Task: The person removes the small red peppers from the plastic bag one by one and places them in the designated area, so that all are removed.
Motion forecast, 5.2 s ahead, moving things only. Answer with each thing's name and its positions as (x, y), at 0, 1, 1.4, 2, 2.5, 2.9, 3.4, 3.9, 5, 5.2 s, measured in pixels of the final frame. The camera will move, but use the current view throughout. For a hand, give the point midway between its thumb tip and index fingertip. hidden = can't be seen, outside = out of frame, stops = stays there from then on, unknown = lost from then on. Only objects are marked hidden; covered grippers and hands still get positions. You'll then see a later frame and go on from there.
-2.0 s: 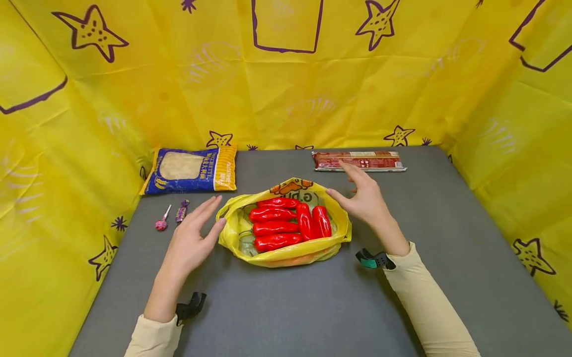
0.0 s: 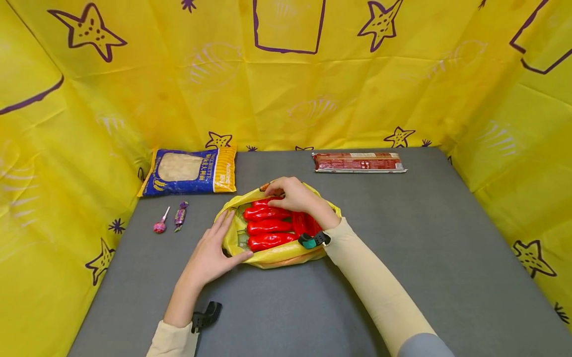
small red pepper: (268, 202) (267, 203) (266, 204) (267, 203) (271, 202) (275, 200) (278, 200) (287, 191) (358, 191) (356, 193)
right hand: (262, 201) (259, 203) (260, 205) (260, 202) (263, 201) (268, 200) (269, 200) (279, 189) (356, 183) (354, 185)

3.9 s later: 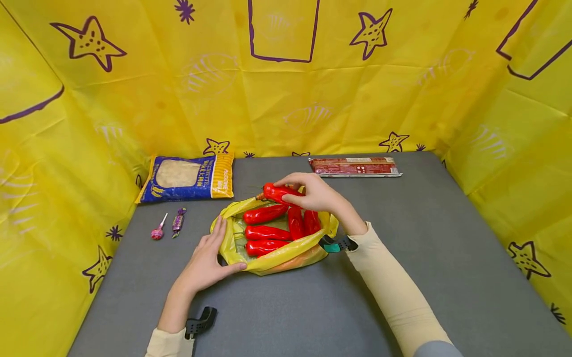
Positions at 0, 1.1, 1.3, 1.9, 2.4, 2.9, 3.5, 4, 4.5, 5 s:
small red pepper: (282, 194) (353, 193) (351, 195) (351, 199) (350, 201) stops
right hand: (276, 193) (351, 186) (350, 189) (347, 192) (346, 192) (346, 192) (350, 183) (316, 171) (271, 180) (250, 206)

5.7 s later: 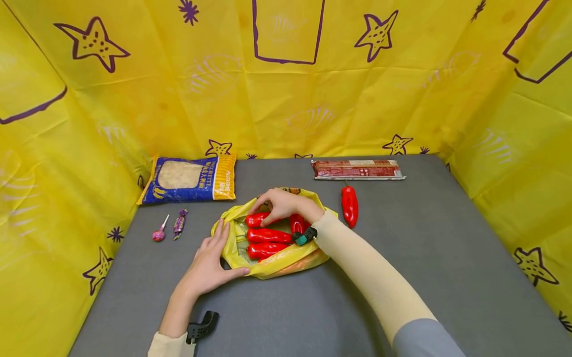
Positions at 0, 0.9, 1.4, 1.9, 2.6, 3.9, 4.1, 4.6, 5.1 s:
small red pepper: (262, 219) (262, 219) (263, 220) (264, 216) (270, 216) (322, 194) (335, 192) (365, 193) (381, 199)
right hand: (251, 222) (249, 222) (249, 222) (250, 218) (255, 218) (307, 183) (322, 179) (358, 176) (377, 183)

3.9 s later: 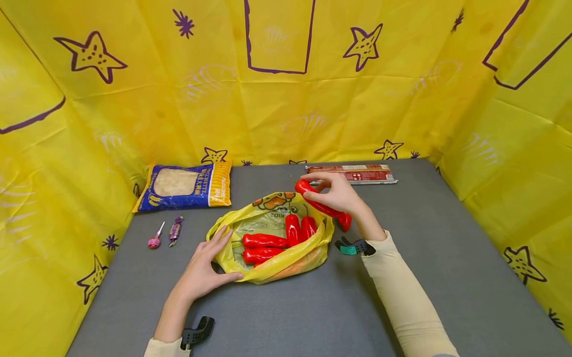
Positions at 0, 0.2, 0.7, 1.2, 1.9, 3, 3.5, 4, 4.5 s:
small red pepper: (315, 197) (327, 195) (356, 195) (372, 202) (368, 207) stops
right hand: (300, 187) (314, 183) (349, 179) (368, 186) (363, 192) (364, 191) (365, 191) (372, 183) (347, 178)

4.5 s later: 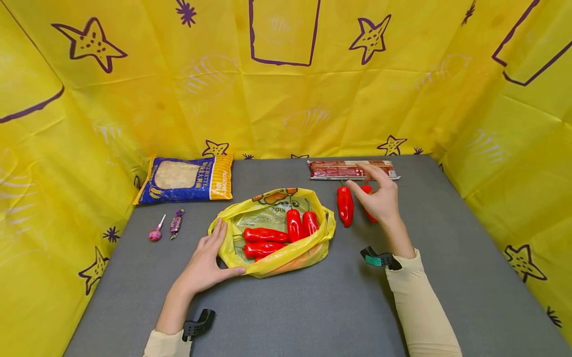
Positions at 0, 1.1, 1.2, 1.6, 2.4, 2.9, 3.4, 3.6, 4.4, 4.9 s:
small red pepper: (265, 235) (265, 235) (265, 235) (265, 235) (265, 235) (266, 235) (266, 236) (266, 235) (270, 226) (276, 214)
right hand: (350, 174) (266, 186) (262, 186) (244, 199) (236, 225) (242, 235) (244, 239) (243, 236) (247, 228) (254, 213)

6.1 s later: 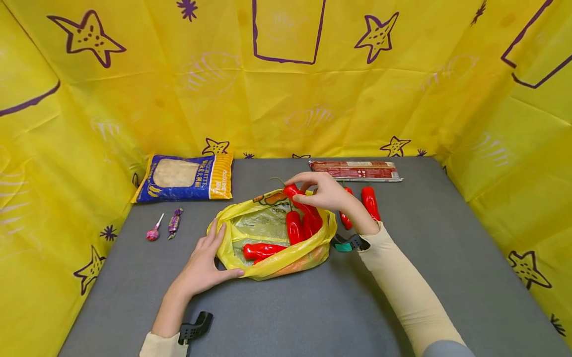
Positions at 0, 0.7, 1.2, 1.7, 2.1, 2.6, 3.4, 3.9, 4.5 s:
small red pepper: (302, 203) (338, 193) (382, 202) (395, 208) (395, 208) (388, 208) (394, 206) stops
right hand: (287, 193) (332, 174) (379, 182) (392, 190) (391, 190) (390, 190) (393, 191) (394, 193) (397, 185)

